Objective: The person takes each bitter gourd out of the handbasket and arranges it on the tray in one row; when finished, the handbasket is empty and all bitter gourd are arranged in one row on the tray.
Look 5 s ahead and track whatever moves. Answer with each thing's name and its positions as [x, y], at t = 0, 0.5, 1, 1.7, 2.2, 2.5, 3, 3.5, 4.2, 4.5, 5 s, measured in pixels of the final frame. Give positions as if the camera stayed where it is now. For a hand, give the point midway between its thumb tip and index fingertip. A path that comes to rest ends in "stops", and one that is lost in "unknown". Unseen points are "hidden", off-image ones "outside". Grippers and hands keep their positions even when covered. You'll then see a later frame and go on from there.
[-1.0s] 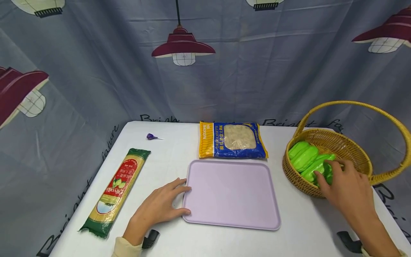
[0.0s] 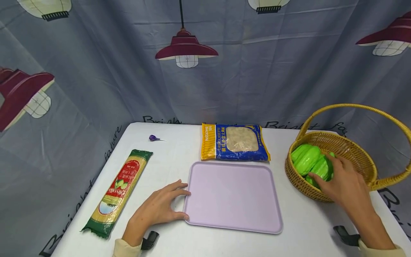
green bitter gourd: [321, 168] [321, 164] [324, 159] [283, 163] [252, 174] [242, 179] [225, 184] [211, 183] [201, 180] stops
right hand: [324, 165] [325, 160] [328, 157] [287, 160] [257, 169] [244, 174] [228, 179] [213, 178] [204, 174] stops

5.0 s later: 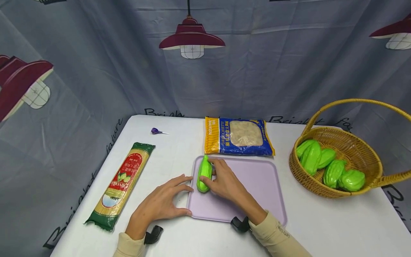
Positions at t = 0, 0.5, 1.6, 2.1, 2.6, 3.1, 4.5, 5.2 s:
green bitter gourd: [311, 157] [311, 157] [311, 157] [311, 157] [313, 159] [313, 159] [303, 153] [266, 162]
right hand: [208, 169] [223, 164] [279, 155] [306, 155] [316, 157] [315, 156] [308, 150] [267, 158]

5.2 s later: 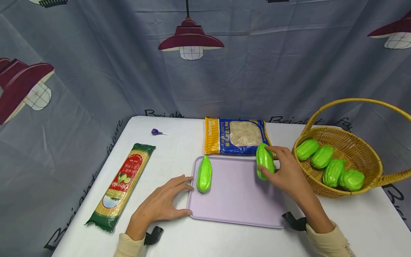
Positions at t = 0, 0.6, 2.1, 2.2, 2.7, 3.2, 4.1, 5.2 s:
green bitter gourd: [265, 162] [242, 172] [219, 176] stops
right hand: [267, 158] [243, 168] [220, 171] [220, 171] [220, 172] [225, 171] [267, 161] [318, 153]

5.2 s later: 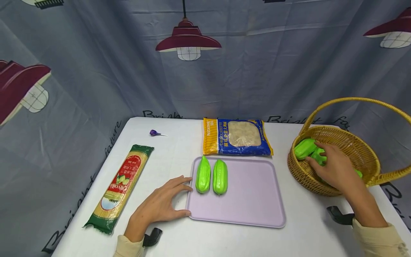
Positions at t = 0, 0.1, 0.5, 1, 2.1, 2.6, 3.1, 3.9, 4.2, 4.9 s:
green bitter gourd: [319, 156] [320, 156] [320, 156] [320, 155] [325, 149] [321, 148] [315, 150] [291, 158] [277, 163] [249, 175]
right hand: [316, 152] [320, 152] [331, 150] [329, 150] [331, 146] [325, 147] [318, 151] [293, 160] [279, 165] [251, 175]

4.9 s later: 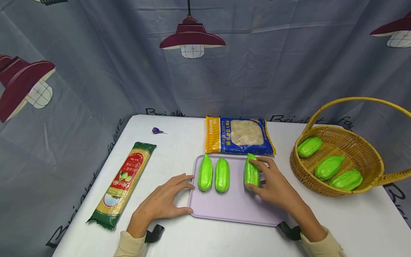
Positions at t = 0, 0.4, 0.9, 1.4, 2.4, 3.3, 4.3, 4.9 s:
green bitter gourd: [252, 173] [244, 175] [239, 176] [236, 176] stops
right hand: [253, 174] [245, 175] [239, 175] [237, 175] [246, 165] [294, 145] [335, 152] [329, 159]

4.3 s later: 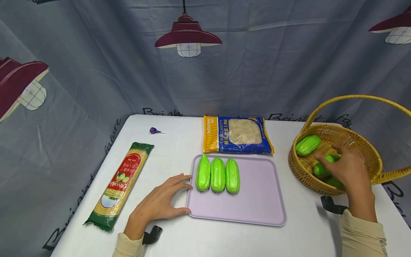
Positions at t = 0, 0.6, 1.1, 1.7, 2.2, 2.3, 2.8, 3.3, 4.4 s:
green bitter gourd: [326, 167] [322, 164] [322, 161] [326, 157] [320, 154] [317, 153] [296, 154] [274, 160] [249, 173]
right hand: [333, 150] [327, 157] [328, 154] [331, 149] [324, 147] [321, 146] [297, 148] [275, 156] [251, 168]

